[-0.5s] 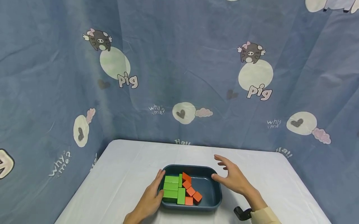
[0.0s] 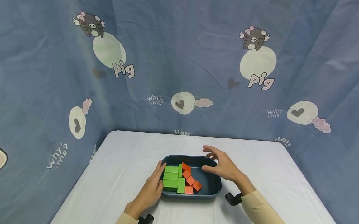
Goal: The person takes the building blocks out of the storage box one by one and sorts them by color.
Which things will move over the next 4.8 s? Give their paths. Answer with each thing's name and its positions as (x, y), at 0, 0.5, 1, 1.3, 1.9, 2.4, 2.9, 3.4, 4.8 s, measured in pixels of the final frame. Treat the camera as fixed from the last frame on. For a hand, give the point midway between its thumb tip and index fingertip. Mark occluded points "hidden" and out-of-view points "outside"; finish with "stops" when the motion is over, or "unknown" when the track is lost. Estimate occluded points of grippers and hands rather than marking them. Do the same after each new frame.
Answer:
orange triangular block: (186, 167) (186, 167) (186, 167) (186, 167) (184, 167) (185, 166) (184, 166) (183, 162) (208, 147)
right hand: (197, 156) (186, 159) (180, 160) (178, 161) (176, 165) (176, 167) (176, 167) (175, 161) (197, 146)

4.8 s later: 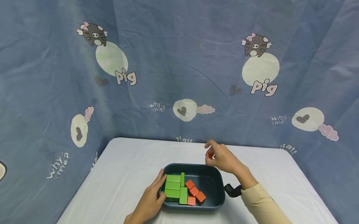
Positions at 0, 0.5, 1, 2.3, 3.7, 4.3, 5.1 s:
orange triangular block: (211, 155) (222, 158) (232, 165) (236, 178) (236, 182) stops
right hand: (200, 154) (213, 158) (223, 165) (226, 178) (226, 166) (214, 159) (198, 153)

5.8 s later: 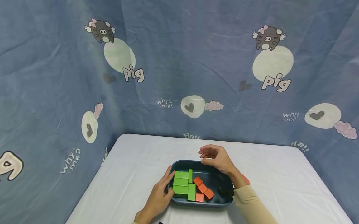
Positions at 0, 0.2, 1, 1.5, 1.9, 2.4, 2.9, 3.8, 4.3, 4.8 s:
thin green block: (191, 176) (191, 176) (191, 176) (191, 177) (192, 178) (194, 179) (194, 179) (201, 165) (214, 161) (228, 165)
right hand: (195, 155) (191, 158) (184, 169) (186, 170) (188, 172) (190, 175) (190, 175) (197, 163) (209, 161) (223, 165)

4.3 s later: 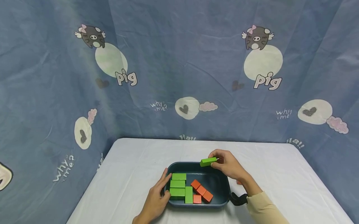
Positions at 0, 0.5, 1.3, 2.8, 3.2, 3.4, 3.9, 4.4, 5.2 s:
thin green block: (209, 162) (223, 165) (245, 180) (252, 200) stops
right hand: (204, 162) (218, 165) (238, 178) (246, 199) (245, 199) (245, 200) (244, 191) (242, 175) (224, 159)

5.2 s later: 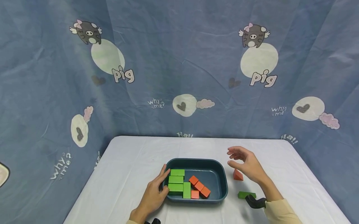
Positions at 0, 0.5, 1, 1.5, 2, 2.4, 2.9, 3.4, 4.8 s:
right hand: (222, 155) (210, 148) (197, 149) (185, 152) (177, 154) (174, 158) (171, 164) (170, 167) (175, 173)

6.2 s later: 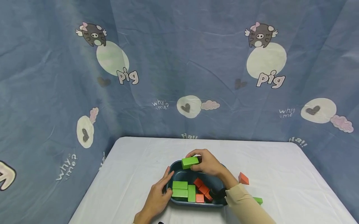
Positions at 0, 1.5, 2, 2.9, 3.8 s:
thick green rectangular block: (190, 162) (239, 164) (255, 173) (281, 197) (284, 204)
right hand: (183, 163) (231, 165) (246, 174) (272, 196) (275, 203)

